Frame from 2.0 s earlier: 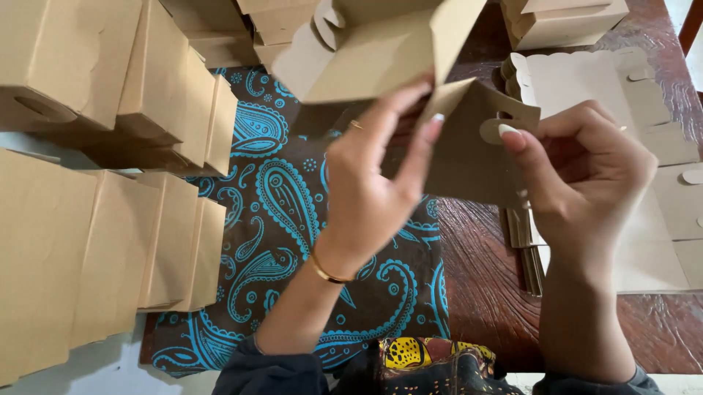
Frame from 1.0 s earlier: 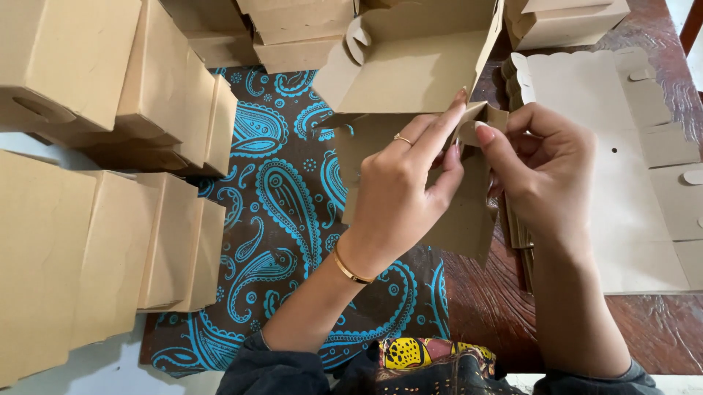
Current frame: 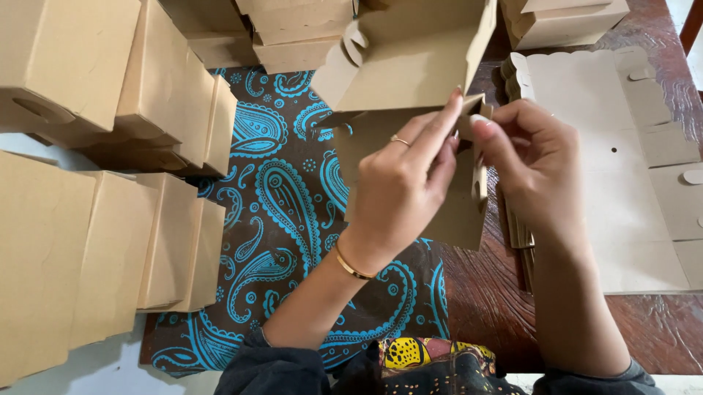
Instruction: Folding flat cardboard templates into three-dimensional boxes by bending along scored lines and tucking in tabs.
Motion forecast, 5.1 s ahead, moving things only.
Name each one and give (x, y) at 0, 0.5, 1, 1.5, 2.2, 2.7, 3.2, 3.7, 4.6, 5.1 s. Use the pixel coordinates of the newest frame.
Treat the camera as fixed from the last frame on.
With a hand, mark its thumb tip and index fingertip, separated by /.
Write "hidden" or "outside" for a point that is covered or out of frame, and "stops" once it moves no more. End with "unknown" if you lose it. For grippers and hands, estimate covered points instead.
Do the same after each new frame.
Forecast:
brown cardboard box with scalloped lid: (412, 113) (412, 113) (417, 110) (422, 116) (445, 170) (461, 181) (485, 154) (468, 154) stops
left hand: (447, 142)/(459, 97) (449, 139)/(461, 98) (465, 145)/(465, 97) (502, 177)/(487, 96) (388, 137)/(380, 98) (429, 176)/(435, 153) (427, 125)/(409, 111) (435, 126)/(420, 148) (424, 109)/(422, 139) (425, 110)/(426, 137)
right hand: (473, 126)/(478, 141) (478, 135)/(468, 100) (480, 128)/(473, 101) (480, 126)/(483, 103) (518, 102)/(511, 123) (457, 114)/(438, 156) (514, 103)/(505, 116) (446, 136)/(441, 133) (446, 142)/(445, 123) (452, 136)/(450, 114)

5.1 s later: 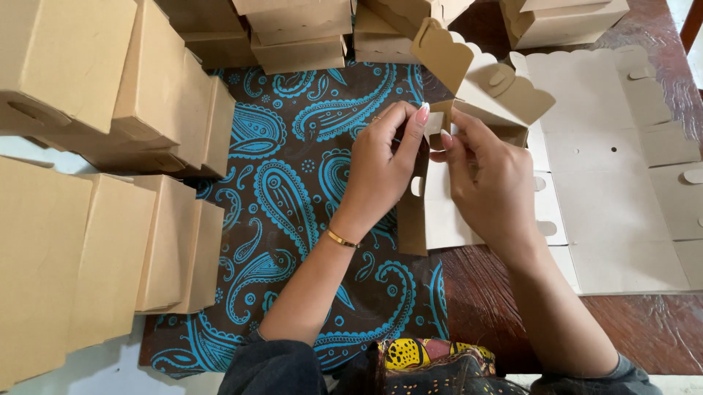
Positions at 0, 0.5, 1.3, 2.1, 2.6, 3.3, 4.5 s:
brown cardboard box with scalloped lid: (467, 154) (456, 159) (456, 159) (439, 148) (422, 159) (399, 137) (427, 176)
left hand: (423, 109)/(424, 137) (436, 117)/(420, 109) (448, 142)/(438, 124) (364, 92)/(326, 41) (368, 99)/(370, 77) (449, 134)/(461, 105) (464, 146)/(481, 112)
right hand: (451, 136)/(448, 114) (442, 144)/(435, 127) (448, 145)/(441, 133) (536, 103)/(546, 107) (452, 151)/(465, 162) (492, 134)/(506, 137) (494, 125)/(516, 154)

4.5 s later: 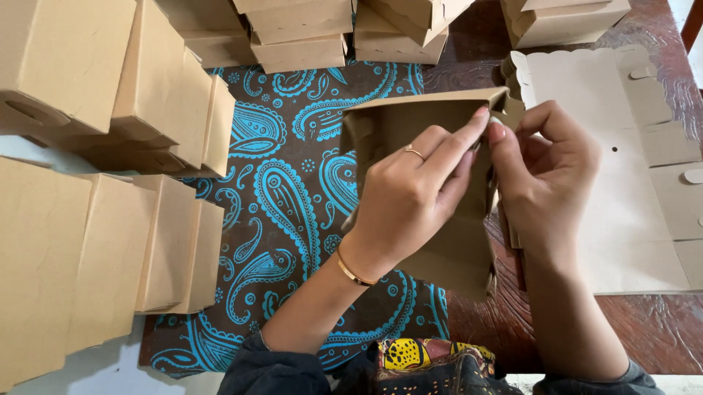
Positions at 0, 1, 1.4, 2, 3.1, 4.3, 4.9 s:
brown cardboard box with scalloped lid: (428, 176) (484, 170) (442, 148) (475, 148) (458, 170) (450, 175) (445, 185)
left hand: (465, 146)/(483, 111) (395, 113)/(354, 39) (431, 124)/(364, 41) (496, 192)/(473, 85) (471, 139)/(450, 133) (448, 140)/(441, 143) (476, 148)/(458, 68)
right hand: (495, 124)/(518, 154) (604, 94)/(579, 61) (541, 91)/(541, 74) (559, 107)/(559, 138) (488, 130)/(487, 125) (469, 148)/(475, 134) (480, 171)/(447, 111)

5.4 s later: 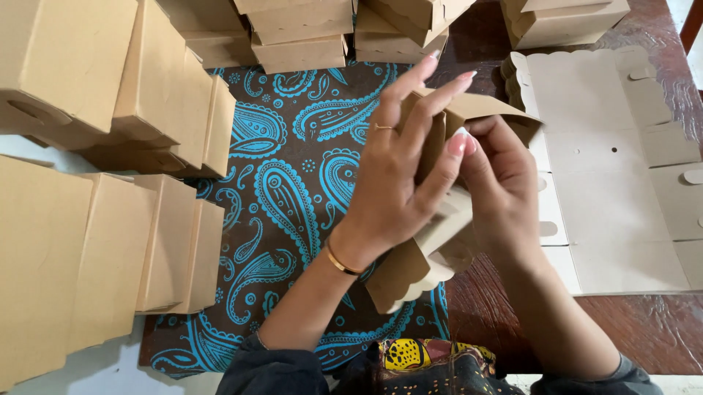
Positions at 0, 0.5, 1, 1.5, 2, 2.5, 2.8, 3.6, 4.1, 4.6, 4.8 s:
brown cardboard box with scalloped lid: (450, 187) (489, 171) (484, 154) (489, 165) (506, 176) (389, 148) (416, 175) (472, 159) (483, 154) (488, 149) (482, 152)
left hand: (460, 139)/(464, 79) (479, 153)/(470, 116) (480, 150)/(459, 118) (428, 141)/(439, 97) (464, 152)/(472, 108) (307, 95)/(301, 51) (335, 114)/(325, 82) (395, 119)/(415, 92) (349, 94)/(424, 94) (433, 166)/(418, 96) (432, 173)/(414, 92)
right hand: (462, 138)/(456, 148) (469, 153)/(470, 166) (467, 142)/(451, 131) (442, 154)/(438, 138) (458, 154)/(453, 143) (572, 103)/(578, 89) (483, 192)/(542, 67) (569, 165)/(559, 92) (561, 127)/(558, 77) (587, 132)/(561, 99) (566, 142)/(560, 95)

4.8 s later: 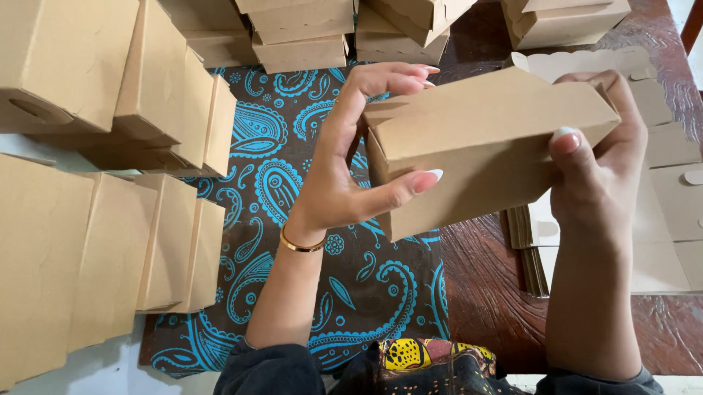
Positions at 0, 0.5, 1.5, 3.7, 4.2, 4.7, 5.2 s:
brown cardboard box with scalloped lid: (483, 151) (461, 170) (416, 5) stops
flat scalloped cardboard template: (654, 181) (654, 181) (654, 181) hidden (439, 197) (431, 192) (415, 193)
left hand: (434, 173)/(416, 91) (392, 164)/(390, 87) (342, 87)/(346, 63) (532, 238)/(535, 189) (332, 118)/(330, 104) (404, 324)/(413, 267) (344, 267)/(341, 225)
right hand: (567, 142)/(561, 95) (553, 148)/(534, 75) (501, 64)/(462, 65) unknown

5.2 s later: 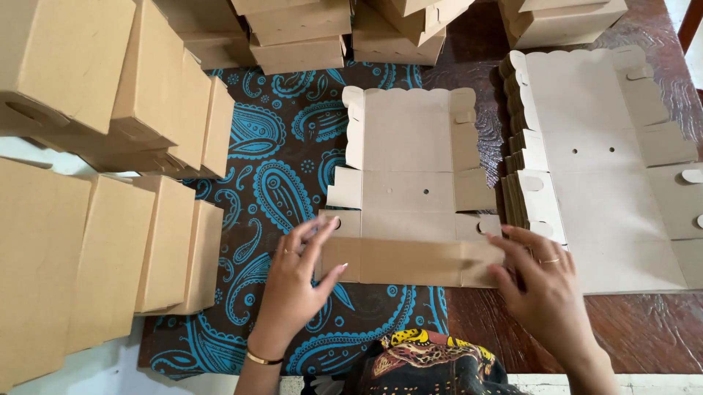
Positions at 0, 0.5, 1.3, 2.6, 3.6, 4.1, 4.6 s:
flat scalloped cardboard template: (410, 192) (413, 209) (408, 231) (407, 235) (417, 262) (419, 230) (400, 195)
left hand: (342, 267)/(338, 225) (331, 280)/(342, 251) (330, 292)/(355, 243) (364, 250)/(310, 201) (339, 245)/(312, 219) (372, 324)/(369, 276) (339, 287)/(357, 294)
right hand: (491, 273)/(489, 240) (506, 272)/(499, 253) (484, 292)/(475, 247) (458, 263)/(507, 193) (518, 227)/(510, 221) (478, 312)/(472, 265) (497, 279)/(476, 277)

